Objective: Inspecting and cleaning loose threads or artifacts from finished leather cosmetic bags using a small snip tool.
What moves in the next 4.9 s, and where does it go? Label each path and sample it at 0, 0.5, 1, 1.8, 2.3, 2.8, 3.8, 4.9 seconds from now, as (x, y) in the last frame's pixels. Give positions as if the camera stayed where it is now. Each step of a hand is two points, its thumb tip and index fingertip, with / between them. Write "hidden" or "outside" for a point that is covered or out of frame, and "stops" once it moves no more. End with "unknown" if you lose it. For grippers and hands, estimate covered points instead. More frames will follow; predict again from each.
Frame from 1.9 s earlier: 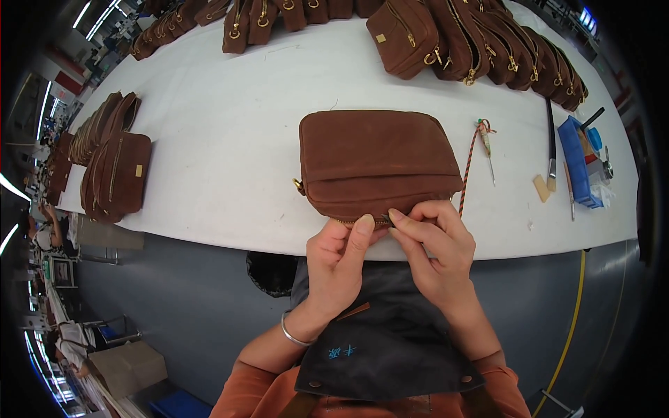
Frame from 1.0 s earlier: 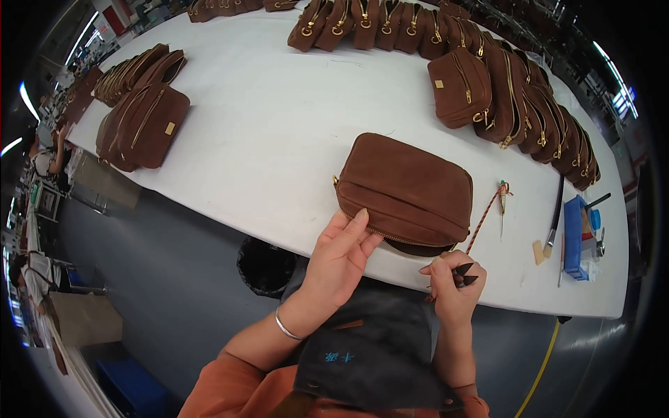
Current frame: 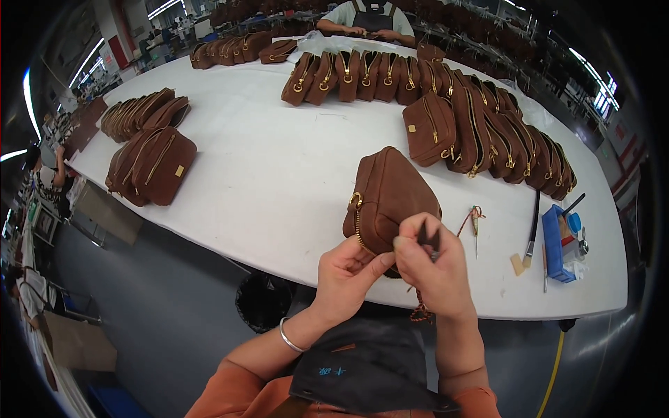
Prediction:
brown leather cosmetic bag: (391, 204) (391, 202) (387, 209) (384, 221) (381, 236) (387, 239) (383, 206) (377, 218)
black thread snips on a braided cord: (430, 240) (422, 255) (407, 236) (396, 283) (460, 209) (459, 210) (441, 240) (445, 265)
left hand: (389, 256)/(390, 232) (386, 253)/(388, 227) (378, 255)/(378, 230) (322, 214)/(351, 212) (330, 203)/(352, 193) (340, 208)/(359, 194) (417, 208)/(415, 175) (405, 255)/(409, 250)
right hand: (401, 239)/(405, 235) (387, 242)/(396, 224) (379, 235)/(383, 238) (366, 274)/(370, 271) (445, 199)/(439, 192) (434, 202)/(433, 200) (422, 229)/(424, 235) (428, 257)/(431, 251)

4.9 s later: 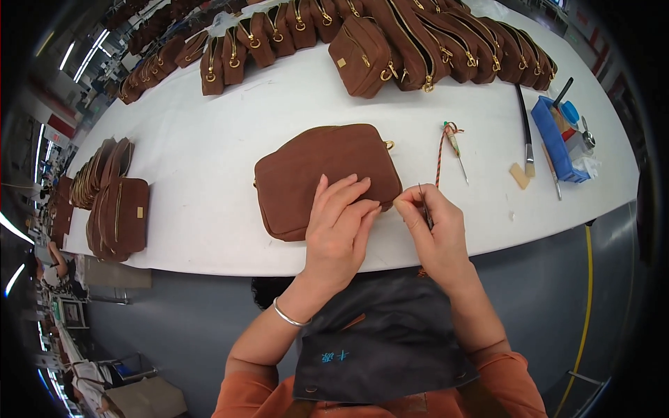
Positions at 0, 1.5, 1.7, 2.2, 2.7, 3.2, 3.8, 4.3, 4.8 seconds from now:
brown leather cosmetic bag: (326, 180) (329, 179) (329, 178) (331, 179) (329, 180) (329, 180) (329, 180) (320, 168) (287, 149)
black thread snips on a braided cord: (425, 209) (395, 224) (386, 217) (387, 216) (401, 227) (357, 288) (392, 286) (428, 243) (426, 227)
left hand: (373, 211)/(374, 205) (365, 211)/(364, 208) (365, 214)/(366, 208) (366, 216)/(368, 210) (220, 262)/(224, 266) (213, 270)/(212, 271) (316, 229)/(298, 189) (316, 212)/(305, 175) (279, 182)/(272, 161)
right hand: (399, 206)/(403, 196) (392, 225)/(397, 212) (394, 223)/(395, 216) (396, 226)/(395, 217) (384, 233)/(390, 209) (353, 284)/(350, 268) (374, 295)/(361, 281) (406, 245)/(392, 249) (401, 228)/(397, 239)

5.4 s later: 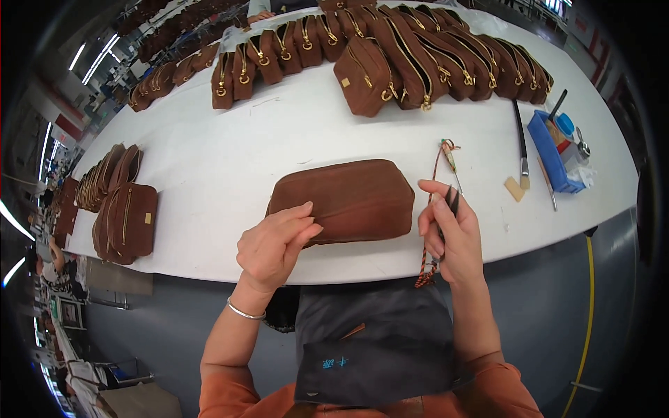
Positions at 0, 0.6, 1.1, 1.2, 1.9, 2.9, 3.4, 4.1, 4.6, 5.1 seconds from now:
brown leather cosmetic bag: (341, 202) (325, 215) (310, 221) (311, 220) (306, 202) (306, 203) (303, 203) (309, 190) (296, 176) (294, 172)
black thread snips on a braided cord: (451, 207) (408, 239) (397, 254) (399, 255) (406, 248) (402, 256) (389, 195) (405, 169) (397, 180) (399, 203)
left hand: (319, 223)/(308, 216) (182, 262)/(178, 254) (339, 283)/(332, 272) (344, 280)/(337, 270) (331, 244)/(327, 243) (298, 295)/(291, 300) (296, 291)/(283, 283) (304, 220)/(264, 177) (284, 198)/(262, 173) (257, 189)/(257, 171)
right hand: (438, 196)/(422, 187) (391, 237)/(377, 216) (376, 259)/(365, 240) (378, 260)/(365, 241) (385, 252)/(372, 246) (371, 257)/(369, 239) (377, 198)/(385, 196) (365, 170)/(369, 185) (365, 179)/(365, 159) (374, 199)/(375, 184)

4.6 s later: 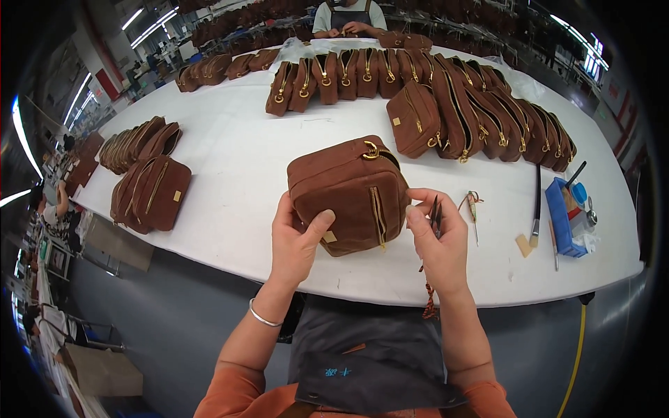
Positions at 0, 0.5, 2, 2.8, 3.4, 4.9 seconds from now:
brown leather cosmetic bag: (348, 195) (343, 191) (355, 199) (333, 216) stops
black thread snips on a braided cord: (435, 217) (428, 239) (454, 219) (391, 252) (392, 248) hidden
left hand: (336, 212)/(317, 185) (311, 198)/(309, 183) (332, 214)/(313, 213) unknown
right hand: (410, 211)/(412, 195) (408, 231)/(410, 219) (431, 221)/(436, 187) (377, 243)/(380, 222) (378, 237)/(381, 217) (368, 264)/(361, 248)

